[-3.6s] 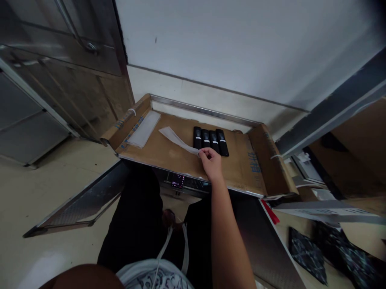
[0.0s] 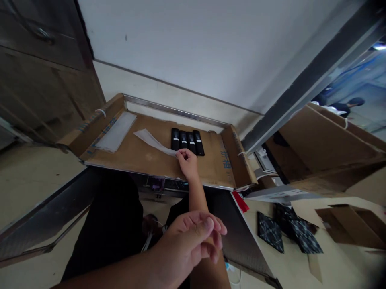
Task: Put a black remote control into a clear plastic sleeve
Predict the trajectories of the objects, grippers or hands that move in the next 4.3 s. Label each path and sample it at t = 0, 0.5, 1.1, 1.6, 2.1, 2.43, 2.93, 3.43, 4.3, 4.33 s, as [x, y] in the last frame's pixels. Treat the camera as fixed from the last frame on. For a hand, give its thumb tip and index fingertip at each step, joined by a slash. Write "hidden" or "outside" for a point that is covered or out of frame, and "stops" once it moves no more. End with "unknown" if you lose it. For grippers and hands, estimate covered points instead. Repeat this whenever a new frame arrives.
clear plastic sleeve: [154, 143] [154, 143] [154, 143] [154, 143] [154, 143] [154, 143] [153, 144] [154, 144] [147, 139] [147, 139]
left hand: [212, 218]/[219, 232] [215, 231]/[219, 244] [214, 258]/[209, 259] [206, 265]/[196, 254] [202, 265]/[193, 250] [204, 242]/[202, 252] [157, 207]/[155, 209] [158, 199]/[156, 206] [166, 157]/[159, 159] [165, 158]/[159, 159]
right hand: [178, 152]/[176, 154] [178, 152]/[176, 154] [178, 152]/[176, 154] [177, 152]/[176, 154] [177, 152]/[176, 154] [178, 152]/[176, 153] [177, 152]/[176, 153] [177, 152]/[176, 154] [170, 154]/[168, 155] [170, 154]/[168, 154]

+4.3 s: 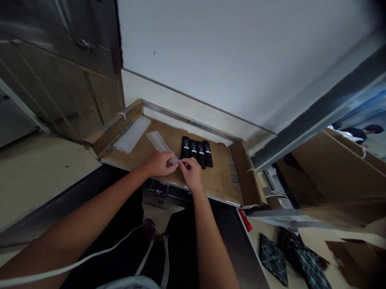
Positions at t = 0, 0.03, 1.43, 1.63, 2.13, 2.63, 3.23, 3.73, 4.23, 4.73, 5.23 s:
clear plastic sleeve: [161, 145] [161, 146] [173, 141] [169, 138] [167, 138] [168, 138] [162, 139] [161, 141] [162, 143] [165, 143] [168, 142]
black remote control: [185, 148] [185, 148] [181, 149] [180, 149] [188, 163] [188, 165] [185, 163] [178, 159] [174, 159] [174, 156] [173, 154]
left hand: [176, 166]/[170, 166] [176, 166]/[169, 166] [165, 148]/[160, 156] [165, 149]/[159, 155] [168, 150]/[162, 158] [168, 150]/[162, 157] [168, 153]/[162, 159] [170, 158]/[163, 163] [172, 161]/[164, 166] [173, 161]/[167, 167] [168, 157]/[161, 162]
right hand: [180, 163]/[179, 164] [180, 163]/[178, 163] [175, 157]/[184, 156] [177, 158]/[183, 159] [198, 172]/[199, 179] [200, 170]/[202, 175] [195, 168]/[198, 174] [185, 164]/[187, 170] [178, 164]/[176, 154] [177, 155]/[182, 157] [175, 166]/[179, 155]

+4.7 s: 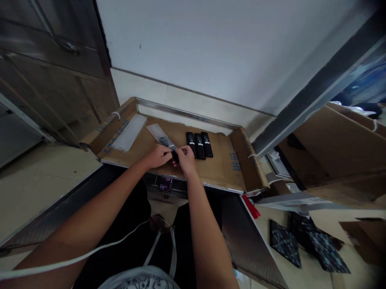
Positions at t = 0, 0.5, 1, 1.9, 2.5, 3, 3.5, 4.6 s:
clear plastic sleeve: [160, 136] [163, 136] [165, 136] [163, 136] [163, 141] [165, 145] [148, 139] [140, 138]
black remote control: [171, 149] [169, 147] [168, 144] [164, 137] [163, 139] [164, 142] [150, 136] [142, 133]
left hand: [171, 154]/[166, 161] [165, 150]/[159, 156] [166, 149]/[159, 155] [167, 152]/[159, 156] [158, 145]/[151, 149] [152, 139]/[143, 146] [140, 176]/[128, 187] [183, 195]/[182, 187]
right hand: [174, 148]/[180, 149] [172, 158]/[176, 147] [170, 157]/[176, 150] [169, 148]/[171, 147] [171, 155]/[168, 151] [178, 149]/[177, 153] [143, 138]/[151, 139] [189, 166]/[188, 171]

